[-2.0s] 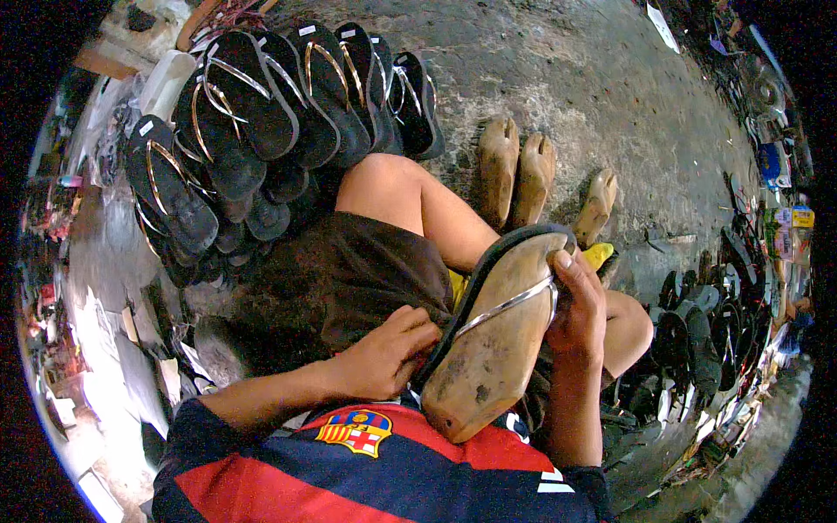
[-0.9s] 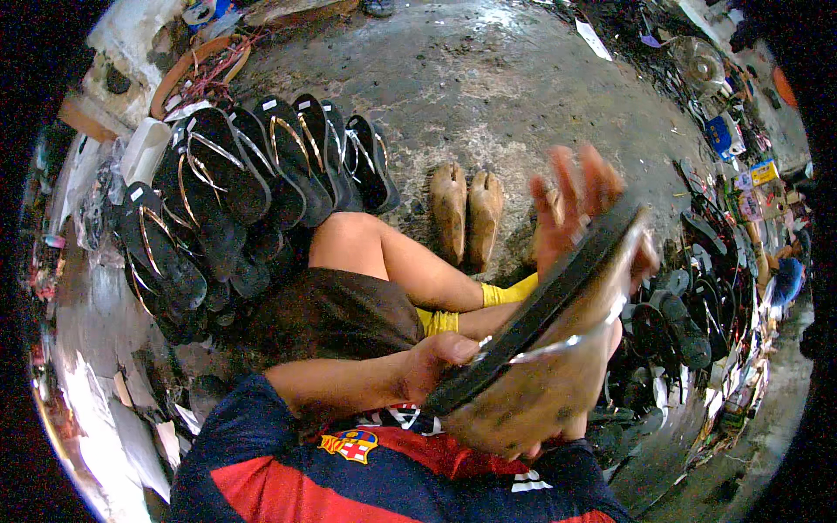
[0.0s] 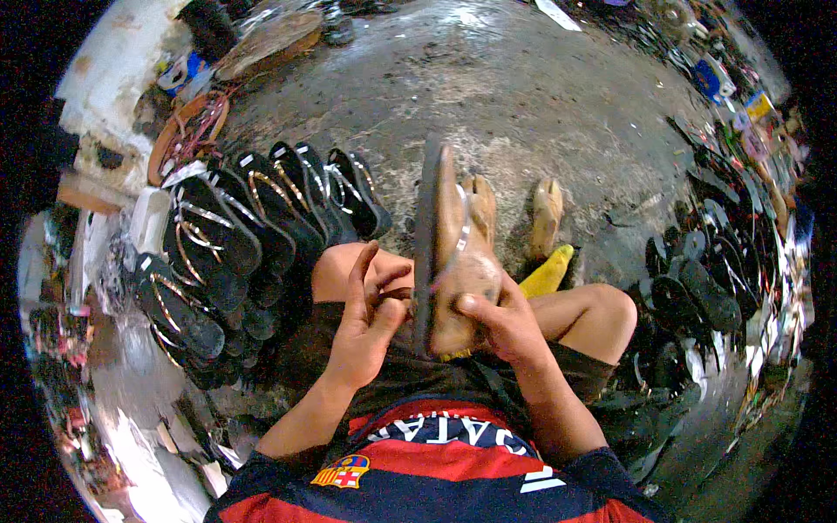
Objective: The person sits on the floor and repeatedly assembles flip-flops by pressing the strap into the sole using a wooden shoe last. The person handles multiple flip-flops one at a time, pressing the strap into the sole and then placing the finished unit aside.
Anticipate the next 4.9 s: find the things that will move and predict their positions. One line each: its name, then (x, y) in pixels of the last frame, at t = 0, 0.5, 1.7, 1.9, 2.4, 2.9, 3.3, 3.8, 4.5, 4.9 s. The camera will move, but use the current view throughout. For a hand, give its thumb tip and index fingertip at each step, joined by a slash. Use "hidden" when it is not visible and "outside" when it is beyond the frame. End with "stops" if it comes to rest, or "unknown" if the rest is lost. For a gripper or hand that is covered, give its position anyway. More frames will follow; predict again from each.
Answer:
black flip-flop with silver strap: (429, 248) (363, 234) (182, 267) (166, 270) (183, 268) stops
wooden shoe last: (460, 261) (496, 237) (517, 207) stops
black flip-flop with silver strap: hidden hidden hidden hidden (657, 238) (504, 278) (523, 280) (683, 263) (462, 324) (471, 329)
black flip-flop with silver strap: hidden hidden hidden hidden (619, 214) (447, 295) (456, 272) (567, 195) (549, 222) (549, 222)
left hand: (396, 304)/(389, 263) (367, 269)/(353, 240) (201, 303)/(184, 289) (171, 304)/(166, 298) (399, 264)/(382, 241) (456, 273)/(451, 263) (469, 283)/(437, 255) (562, 204)/(560, 208) (462, 294)/(455, 291) (477, 319)/(457, 303)
right hand: (464, 300)/(455, 264) (501, 256)/(516, 248) (605, 240)/(597, 229) (650, 264)/(651, 261) (671, 254)/(682, 239) (530, 262)/(534, 239) (557, 277)/(560, 250) (716, 294)/(736, 279) (484, 304)/(480, 287) (486, 316)/(484, 296)

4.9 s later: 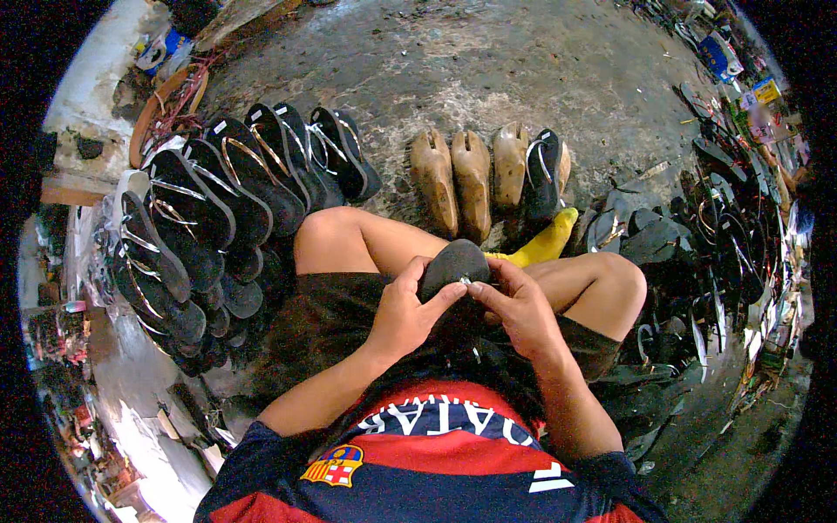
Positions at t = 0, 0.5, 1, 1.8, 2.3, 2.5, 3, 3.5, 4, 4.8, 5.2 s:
black flip-flop with silver strap: (456, 298) (400, 273) (351, 312) (323, 292) (351, 230) (358, 219) (391, 240) (389, 256) (381, 258) (391, 248) (405, 234)
black flip-flop with silver strap: (541, 178) (541, 178) (565, 174) (630, 192) stops
wooden shoe last: (560, 170) (560, 170) (543, 168) (517, 167) (424, 286) (401, 251) (410, 243) (407, 256) (398, 260) (402, 252) (413, 236)
left hand: (463, 287)/(441, 269) (403, 246)/(390, 218) (297, 267)/(322, 253) (286, 261)/(270, 232) (324, 208)/(298, 175) (314, 195)/(306, 166) (341, 191)/(337, 169) (374, 213)/(352, 185) (347, 207)/(323, 181) (345, 197)/(345, 171) (368, 203)/(382, 184)
right hand: (472, 284)/(471, 262) (417, 274)/(427, 242) (579, 180)/(585, 169) (533, 181)/(540, 163) (458, 300)/(470, 271) (436, 303)/(452, 265) (431, 301)/(447, 267) (421, 317)/(433, 268) (425, 337)/(441, 264) (432, 327)/(449, 261) (430, 323)/(459, 247)

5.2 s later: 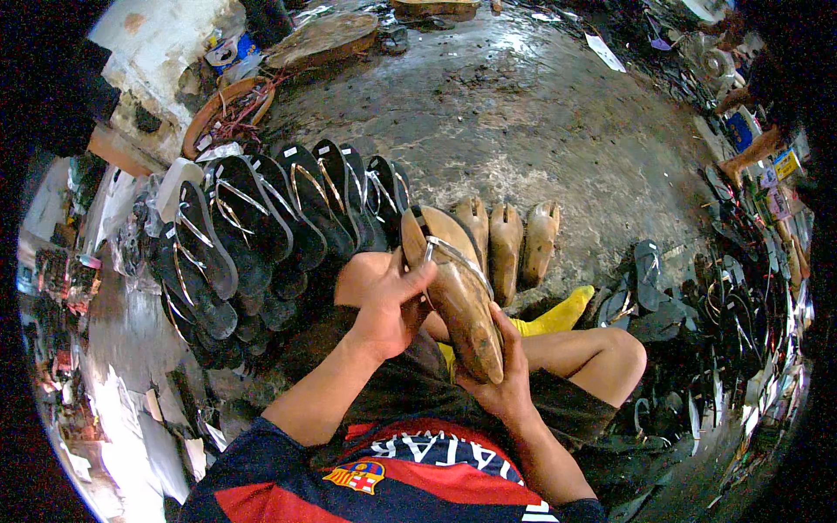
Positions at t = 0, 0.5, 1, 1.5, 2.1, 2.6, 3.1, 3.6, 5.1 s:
black flip-flop with silver strap: (451, 290) (452, 288) (453, 288) (448, 306) (412, 359) (463, 335) (524, 315) (481, 335) (477, 351)
wooden shoe last: (456, 293) (457, 291) (458, 291) (437, 307) (400, 364) (449, 344) (508, 322) (475, 340) (494, 367)
left hand: (429, 258)/(438, 243) (437, 269)/(451, 264) (438, 278)/(456, 280) (413, 282)/(440, 288) (368, 346)/(402, 343) (423, 352)/(433, 322) (442, 371)/(490, 320) (468, 326)/(481, 319) (434, 401)/(457, 381)
right hand: (455, 371)/(495, 309) (455, 366)/(497, 305) (460, 360)/(496, 303) (486, 339)/(485, 302) (463, 428)/(449, 407) (460, 407)/(447, 412) (449, 335)/(437, 330) (511, 264)/(491, 251) (520, 279)/(508, 272)

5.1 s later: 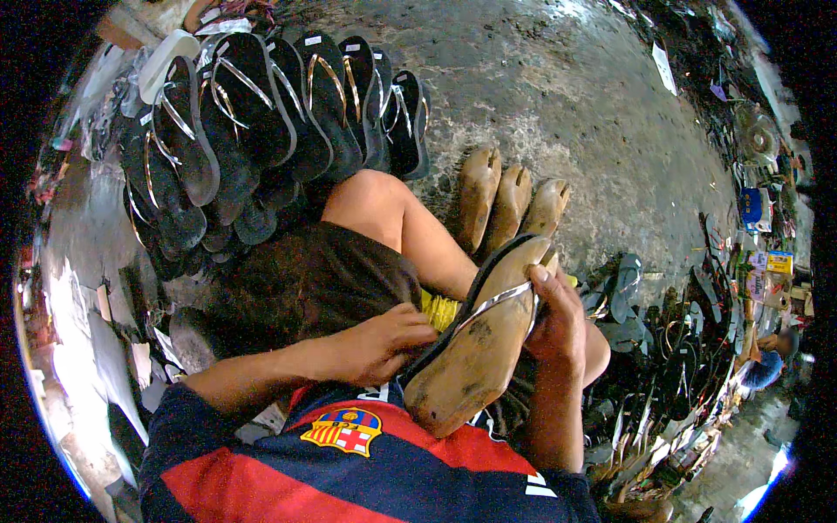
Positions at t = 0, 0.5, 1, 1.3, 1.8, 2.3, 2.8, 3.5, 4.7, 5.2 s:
black flip-flop with silver strap: (468, 320) (478, 314) (610, 316) (517, 218) (542, 228) (435, 148) (468, 261) (485, 297) (482, 305) (492, 311)
wooden shoe last: (481, 343) (492, 346) (584, 375) (564, 331) (531, 267) (508, 234) (580, 233) stops
left hand: (410, 357)/(437, 343) (429, 353)/(447, 359) (517, 359)/(577, 393) (488, 290)/(481, 230) (454, 277)/(475, 233) (430, 182)/(429, 156) (437, 294)/(448, 266) (437, 299)/(453, 305) (461, 311)/(471, 280) (503, 280)/(506, 213)
right hand: (537, 267)/(520, 249) (571, 289)/(552, 248) (721, 288)/(702, 219) (527, 295)/(533, 220) (547, 304)/(535, 235) (515, 251)/(516, 261) (526, 226)/(506, 231) (537, 243)/(528, 229) (535, 244)/(530, 226) (524, 254)/(533, 223)

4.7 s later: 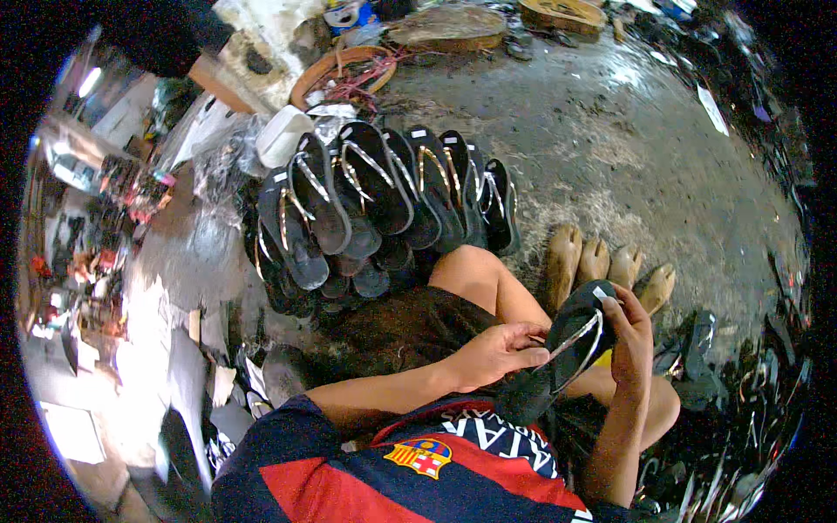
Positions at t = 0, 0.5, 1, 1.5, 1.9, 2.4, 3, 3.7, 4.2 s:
black flip-flop with silver strap: (560, 350) (561, 345) (553, 340) (299, 189) (263, 201) (293, 199) stops
black flip-flop with silver strap: (700, 344) (700, 344) (700, 344) (700, 344) (700, 344) (694, 336) (611, 295) (531, 349) (535, 356)
left hand: (542, 357)/(553, 334) (574, 320)/(577, 269) (564, 316)/(576, 303) (268, 159)/(255, 142) (237, 180)/(229, 165) (345, 164)/(339, 138) (610, 253)/(610, 240) (532, 314)/(537, 311) (536, 327)/(539, 323)
right hand: (605, 297)/(601, 284) (593, 302)/(600, 277) (588, 336)/(596, 331) (620, 324)/(619, 318) (677, 337)/(678, 328) (674, 346)/(712, 339) (622, 353)/(605, 331) (552, 327)/(557, 314) (547, 337)/(554, 324)

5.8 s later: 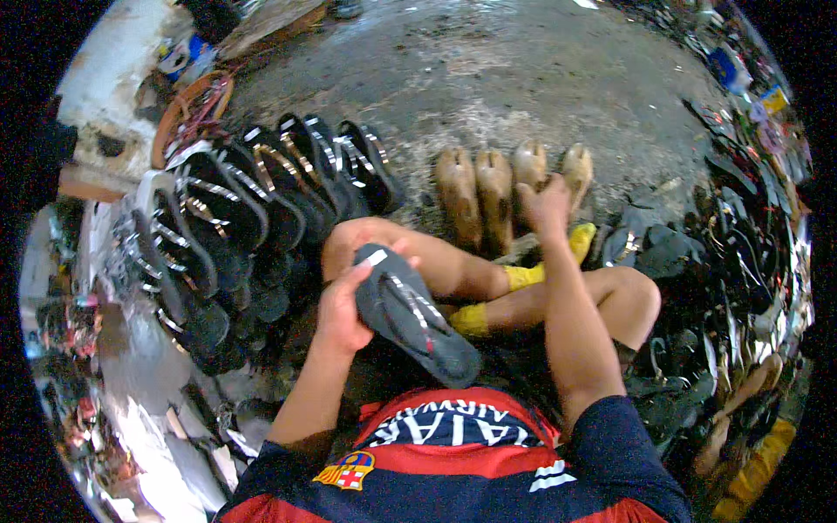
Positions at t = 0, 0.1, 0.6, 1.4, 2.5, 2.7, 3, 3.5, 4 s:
wooden shoe last: (530, 179) (531, 181) (522, 183) (543, 194) (540, 193) (541, 192) (474, 244) (451, 269) (449, 278)
black flip-flop with silver strap: (413, 315) (418, 315) (403, 276) (454, 302) (385, 292) (375, 283) (342, 257) (427, 270) (427, 284)
left hand: (366, 262)/(393, 239) (383, 266)/(383, 236) (386, 279)/(350, 218) (432, 401)/(465, 367) (344, 259)/(317, 216) (338, 248)/(309, 211) (313, 228)/(282, 197) (389, 229)/(382, 194) (419, 233)/(412, 214)
right hand: (510, 190)/(541, 182) (515, 193)/(548, 186) (534, 207)/(553, 178) (498, 273)/(474, 249) (540, 198)/(571, 182) (535, 203)/(560, 190) (525, 303)/(530, 251) (486, 332)/(499, 273) (473, 337)/(485, 279)

